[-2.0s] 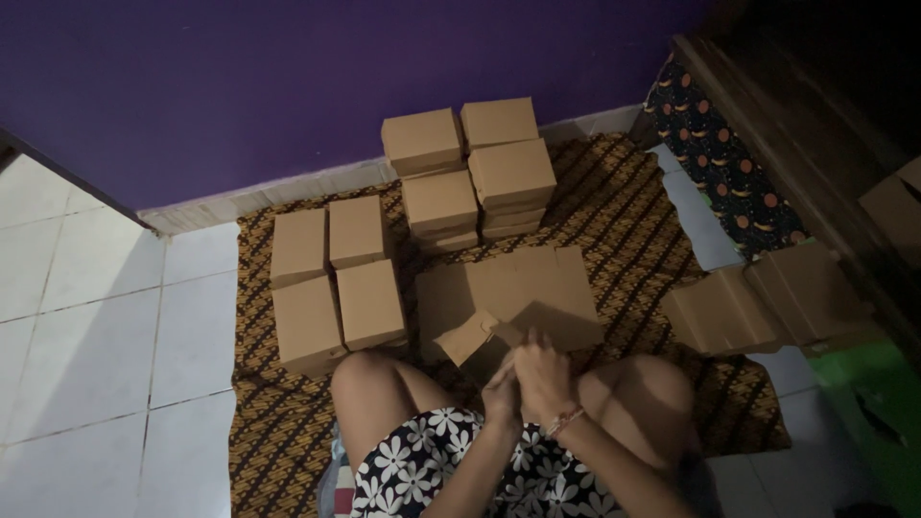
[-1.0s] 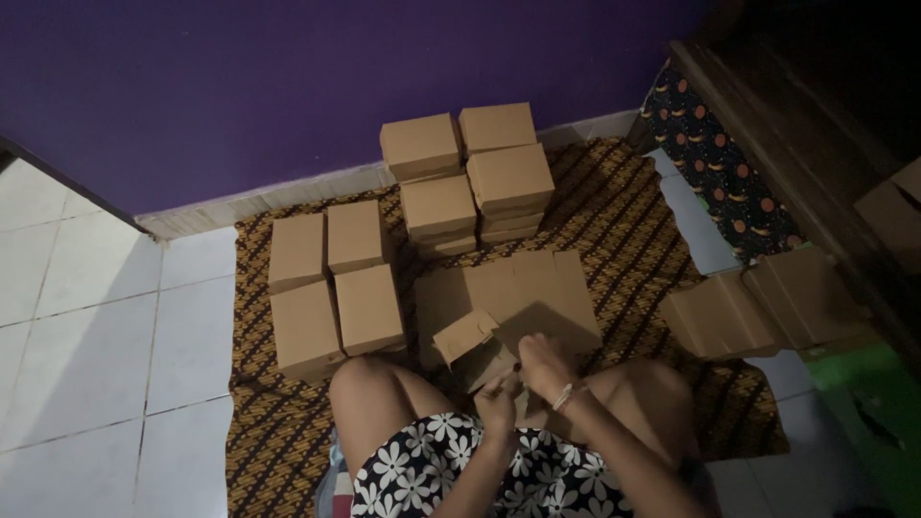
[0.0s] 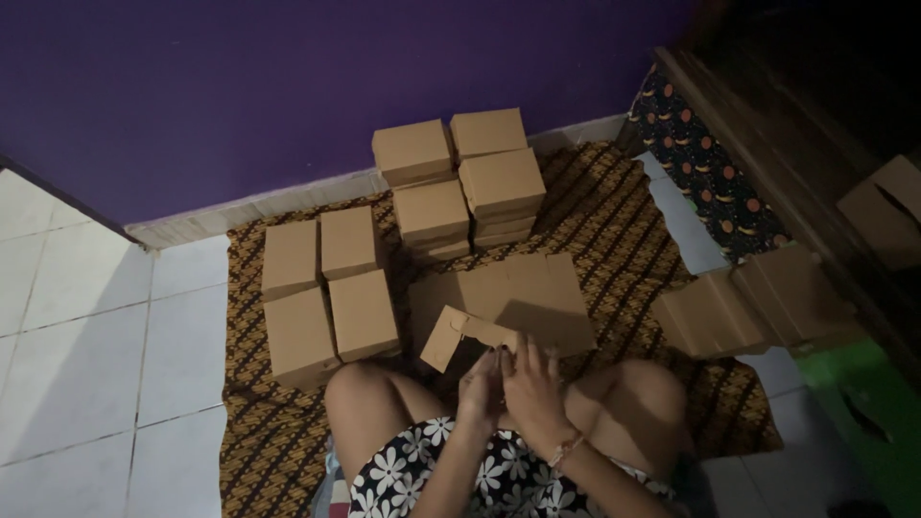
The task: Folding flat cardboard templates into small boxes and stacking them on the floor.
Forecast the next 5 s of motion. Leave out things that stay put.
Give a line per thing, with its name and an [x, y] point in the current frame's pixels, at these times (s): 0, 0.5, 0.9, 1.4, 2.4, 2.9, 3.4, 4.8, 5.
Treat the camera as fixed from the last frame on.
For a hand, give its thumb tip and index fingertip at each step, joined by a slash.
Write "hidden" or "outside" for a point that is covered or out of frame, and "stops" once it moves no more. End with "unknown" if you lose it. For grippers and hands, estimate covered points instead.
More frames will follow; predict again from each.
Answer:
partly folded brown cardboard box: [472, 350] [477, 338] [466, 346] [497, 316] [512, 327] [496, 324] [493, 331] [496, 349] [508, 359]
left hand: [492, 358]/[501, 347] [495, 355]/[500, 348] [497, 348]/[498, 347] [498, 332]/[474, 313] [467, 379]/[462, 344] [442, 370]/[430, 341] [450, 378]/[436, 340] [405, 397]/[396, 358] [423, 368]/[401, 312]
right hand: [510, 376]/[510, 349] [505, 393]/[506, 363] [508, 392]/[513, 365] [535, 373]/[555, 325] [593, 321]/[597, 284] [567, 365]/[589, 270] [567, 373]/[567, 267] [594, 377]/[598, 293] [598, 365]/[587, 276]

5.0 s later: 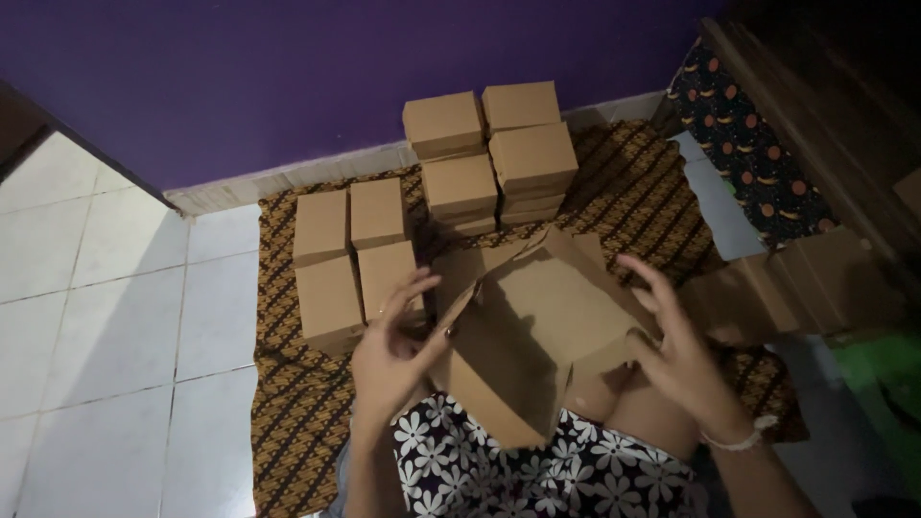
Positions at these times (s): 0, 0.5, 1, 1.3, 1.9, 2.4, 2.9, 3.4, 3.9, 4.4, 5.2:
partly folded brown cardboard box: [535, 334] [527, 318] [529, 318] [528, 316] [509, 293] [510, 287] [520, 291] [531, 293] [531, 285] [535, 295] [562, 320]
left hand: [450, 337]/[432, 281] [432, 326]/[451, 281] [424, 335]/[468, 300] [439, 327]/[461, 298] [452, 343]/[418, 319] [443, 348]/[454, 339] [488, 366]/[478, 337] [502, 396]/[475, 360] [540, 387]/[464, 342] [538, 390]/[521, 391] [529, 396]/[489, 386]
right hand: [627, 347]/[622, 256] [600, 336]/[602, 256] [614, 321]/[606, 253] [609, 319]/[602, 255] [597, 303]/[619, 249] [571, 330]/[626, 245] [579, 331]/[631, 251] [590, 316]/[604, 271] [603, 308]/[655, 251] [558, 333]/[570, 292] [602, 386]/[591, 352]

